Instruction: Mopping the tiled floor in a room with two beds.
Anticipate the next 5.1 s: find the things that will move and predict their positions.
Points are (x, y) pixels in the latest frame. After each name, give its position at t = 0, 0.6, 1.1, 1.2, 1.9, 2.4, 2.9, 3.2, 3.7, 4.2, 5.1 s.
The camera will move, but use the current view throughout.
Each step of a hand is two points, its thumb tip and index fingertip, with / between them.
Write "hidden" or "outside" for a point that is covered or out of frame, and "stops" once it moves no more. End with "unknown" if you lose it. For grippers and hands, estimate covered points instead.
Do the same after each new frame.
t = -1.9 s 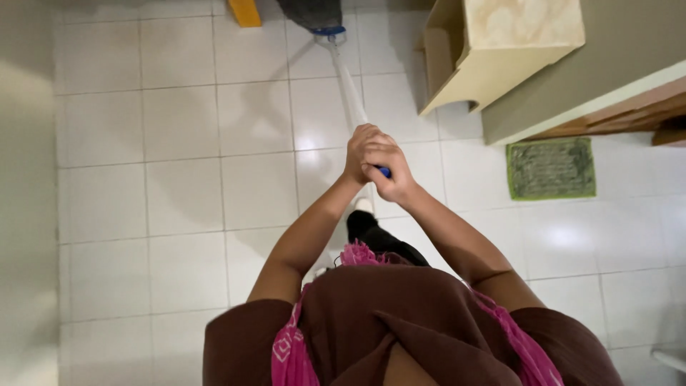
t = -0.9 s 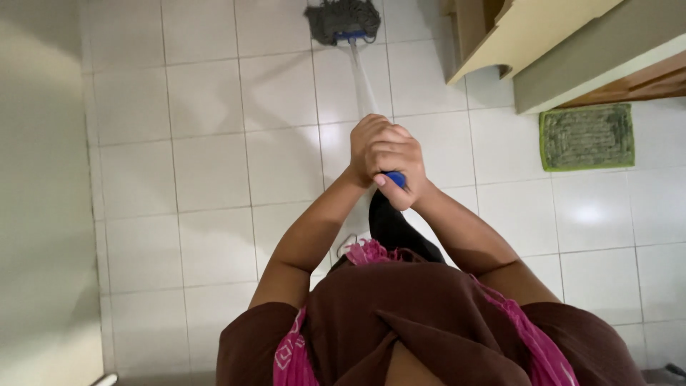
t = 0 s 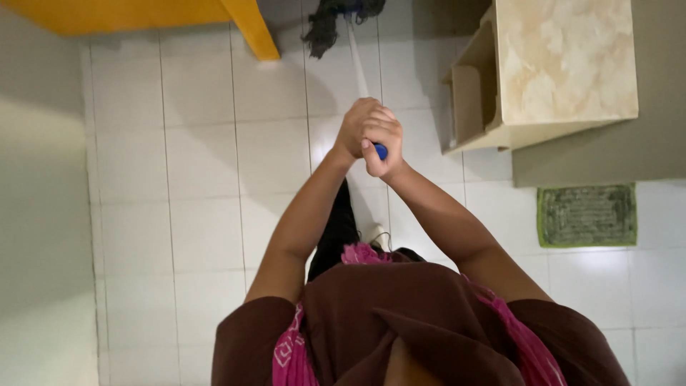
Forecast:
grey string mop with white handle: (357, 62) outside outside (377, 12) (461, 157) (365, 273) (295, 324) (318, 252) (418, 67) outside (443, 169)
left hand: (393, 135)/(388, 129) (360, 58)/(358, 52) (403, 76)/(403, 65) (415, 96)/(414, 87) (481, 247)/(483, 240) (387, 337)/(384, 328) (325, 377)/(320, 365) (341, 301)/(335, 294) (417, 142)/(419, 135) (464, 65)/(467, 55) (448, 237)/(454, 219)
right hand: (361, 141)/(368, 144) (333, 53)/(335, 52) (376, 67)/(379, 70) (390, 91)/(392, 94) (463, 262)/(464, 266) (344, 372)/(349, 371) outside (283, 334)/(290, 335) (393, 141)/(394, 142) (446, 56)/(446, 56) (435, 260)/(437, 261)

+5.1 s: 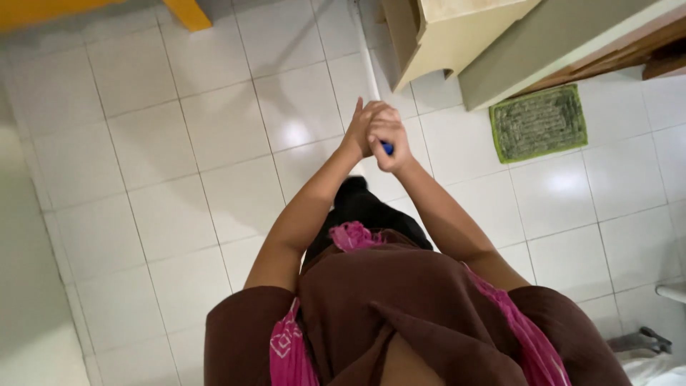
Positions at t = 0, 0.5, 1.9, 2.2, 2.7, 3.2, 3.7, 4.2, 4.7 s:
grey string mop with white handle: (366, 56) (415, 157) outside outside (487, 263) (449, 145) outside (371, 19) (438, 94)
left hand: (393, 138)/(395, 118) (437, 217)/(434, 210) outside outside (517, 278)/(501, 277) (469, 182)/(461, 182) (399, 42)/(394, 35) (409, 76)/(410, 68) (472, 143)/(472, 137)
right hand: (372, 141)/(375, 142) (425, 245)/(426, 246) outside outside (551, 371)/(543, 359) (478, 230)/(476, 222) (390, 57)/(388, 52) (406, 89)/(398, 86) (497, 171)/(489, 165)

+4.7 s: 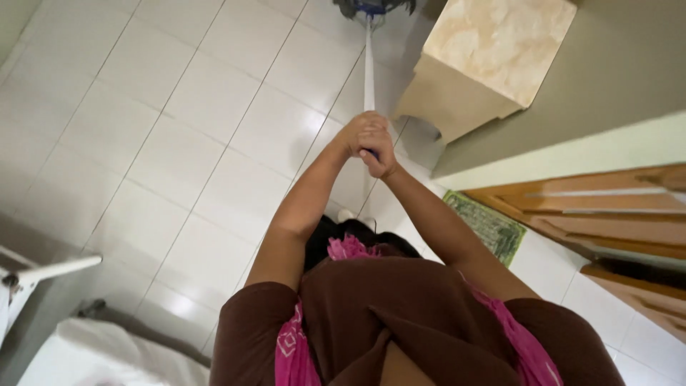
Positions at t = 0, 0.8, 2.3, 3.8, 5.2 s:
grey string mop with white handle: (369, 64) (354, 239) (390, 298) outside (389, 210)
left hand: (381, 148)/(383, 142) (371, 288)/(370, 286) (423, 323)/(416, 313) (341, 26)/(341, 23) (421, 243)/(418, 243)
right hand: (358, 153)/(362, 151) (354, 346)/(356, 340) outside (329, 33)/(332, 30) (432, 301)/(431, 296)

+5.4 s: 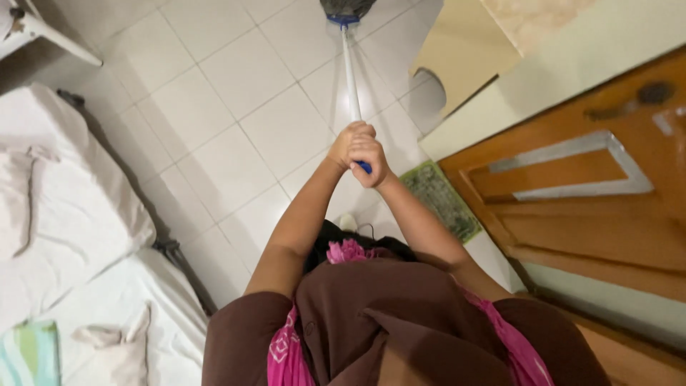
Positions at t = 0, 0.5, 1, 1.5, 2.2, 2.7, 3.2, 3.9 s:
grey string mop with white handle: (350, 75) (343, 181) (334, 314) (323, 281) (328, 93) outside outside outside
left hand: (373, 146)/(369, 143) (368, 232)/(364, 227) (391, 351)/(383, 341) (382, 314)/(375, 304) (371, 143)/(366, 134) (350, 59)/(344, 53) outside outside
right hand: (352, 166)/(355, 163) (346, 277)/(348, 273) outside (349, 378)/(349, 366) (344, 167)/(347, 162) (323, 70)/(326, 66) outside outside

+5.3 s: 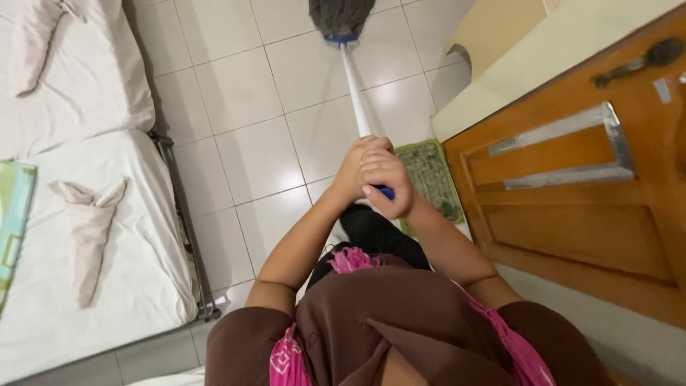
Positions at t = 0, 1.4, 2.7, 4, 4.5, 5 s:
grey string mop with white handle: (355, 91) (400, 19) outside outside outside outside
left hand: (392, 167)/(386, 159) (454, 80)/(444, 77) outside outside outside outside
right hand: (366, 189)/(367, 184) (454, 99)/(445, 102) outside outside outside outside

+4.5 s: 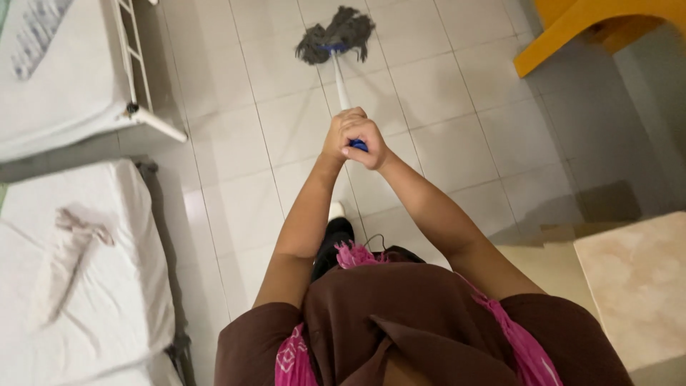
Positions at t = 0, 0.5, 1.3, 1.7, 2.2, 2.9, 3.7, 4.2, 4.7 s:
grey string mop with white handle: (341, 81) (362, 195) outside outside outside outside outside outside outside
left hand: (367, 132)/(364, 130) (395, 234)/(391, 233) outside outside outside outside outside outside outside
right hand: (345, 154)/(350, 150) (382, 286)/(387, 279) outside outside outside outside outside outside outside

